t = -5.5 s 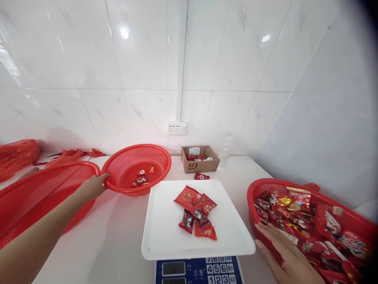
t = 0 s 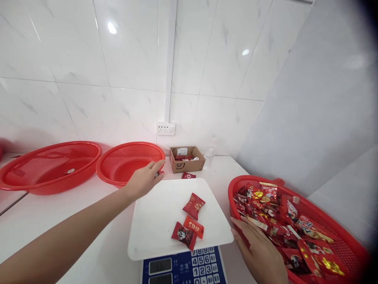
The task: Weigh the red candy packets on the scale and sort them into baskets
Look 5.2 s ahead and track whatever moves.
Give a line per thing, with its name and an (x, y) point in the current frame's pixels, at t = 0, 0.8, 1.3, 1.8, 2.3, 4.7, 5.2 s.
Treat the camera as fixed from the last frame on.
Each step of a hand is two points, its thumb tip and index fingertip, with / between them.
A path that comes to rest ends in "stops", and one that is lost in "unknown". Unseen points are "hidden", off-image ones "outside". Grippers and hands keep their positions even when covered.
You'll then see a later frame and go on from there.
bunch of three red candy packets: (190, 223) (190, 223) (199, 213) hidden hidden (139, 168) (139, 168)
cream packet with dark red border: hidden hidden hidden hidden hidden (236, 190) (175, 203)
dark red and white candy packet: hidden hidden hidden hidden hidden (247, 182) (201, 190)
left hand: (163, 173)/(164, 164) (173, 204)/(176, 181) (208, 240)/(206, 216) (197, 215)/(196, 212) (160, 164)/(161, 163) unknown
right hand: (235, 231)/(231, 220) (235, 231)/(232, 220) (235, 230)/(231, 220) (235, 232)/(232, 220) (234, 231)/(231, 220) (235, 181)/(236, 177) (194, 194)/(196, 185)

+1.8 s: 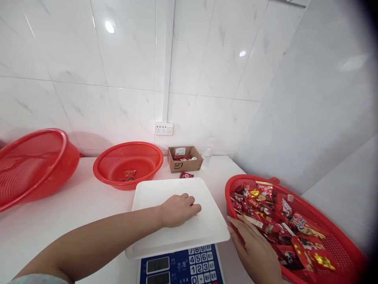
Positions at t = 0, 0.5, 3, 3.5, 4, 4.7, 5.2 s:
cream packet with dark red border: hidden hidden (232, 189) (172, 202) (174, 202) (175, 208) (174, 204)
dark red and white candy packet: hidden hidden (243, 181) (199, 189) (197, 204) (188, 213) (192, 216)
left hand: (194, 214)/(194, 211) (158, 164)/(159, 163) unknown
right hand: (231, 230)/(228, 219) (230, 230)/(228, 218) (231, 180)/(233, 176) (191, 194)/(193, 184) (198, 210)/(191, 195) (189, 224)/(182, 212) (199, 235)/(190, 214)

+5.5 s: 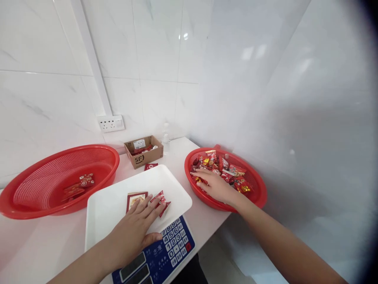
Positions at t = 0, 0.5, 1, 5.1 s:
cream packet with dark red border: (136, 204) (136, 204) (125, 208) (123, 214)
dark red and white candy packet: (161, 203) hidden hidden (155, 218)
left hand: (162, 234)/(167, 204) (163, 222)/(167, 209) (143, 211)/(156, 203) (156, 245)/(163, 214)
right hand: (199, 183)/(191, 175) (195, 183)/(192, 177) (197, 176)/(196, 173) (216, 169)/(216, 167)

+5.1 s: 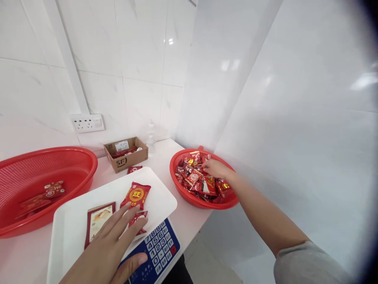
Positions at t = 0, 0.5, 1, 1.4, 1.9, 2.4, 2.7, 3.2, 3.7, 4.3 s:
dark red and white candy packet: (139, 222) (139, 222) (139, 222) (139, 222) (139, 222) (137, 217) (137, 227) (140, 212) stops
red packet with yellow circle: (136, 196) (136, 196) (136, 196) (136, 196) (132, 199) (138, 192) (130, 198) (131, 195) stops
small orange-red candy packet: hidden hidden hidden (177, 169) (119, 224) (119, 224) (120, 223) (122, 225) (124, 227) (121, 225)
left hand: (139, 254)/(146, 220) (137, 264)/(147, 231) (138, 263)/(148, 230) (132, 272)/(140, 232) (119, 266)/(119, 226) (129, 255)/(126, 223) (124, 248)/(121, 218) (133, 232)/(130, 208) (127, 235)/(127, 213) (126, 232)/(124, 207)
right hand: (200, 170)/(199, 167) (184, 186)/(184, 181) (184, 185)/(185, 181) (177, 165)/(176, 168) (130, 218)/(124, 199) (132, 210)/(130, 196) (131, 222)/(126, 201) (137, 220)/(133, 198) (142, 220)/(134, 202) (138, 210)/(133, 196)

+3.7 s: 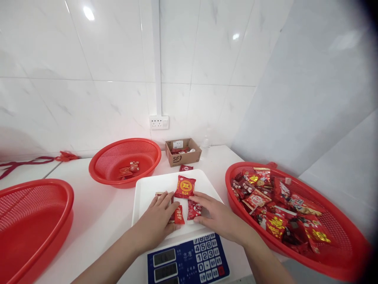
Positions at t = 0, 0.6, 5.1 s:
small round red basket: (125, 162) (125, 162) (81, 155)
cream packet with dark red border: (162, 202) (161, 201) (164, 212)
left hand: (181, 224)/(180, 204) (180, 221)/(179, 198) (62, 126)/(44, 132)
right hand: (195, 218)/(188, 197) (192, 206)/(187, 191) unknown

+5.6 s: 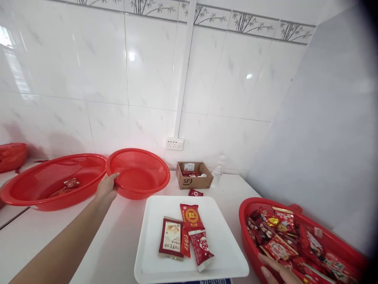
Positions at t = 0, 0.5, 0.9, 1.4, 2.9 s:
small round red basket: (138, 173) (145, 178) stops
cream packet with dark red border: (171, 237) (171, 237) (174, 237) (167, 221) (150, 185)
left hand: (117, 169)/(118, 169) (130, 196)/(127, 200) (179, 265)/(185, 236) (163, 222)/(175, 214) (195, 242)/(191, 221)

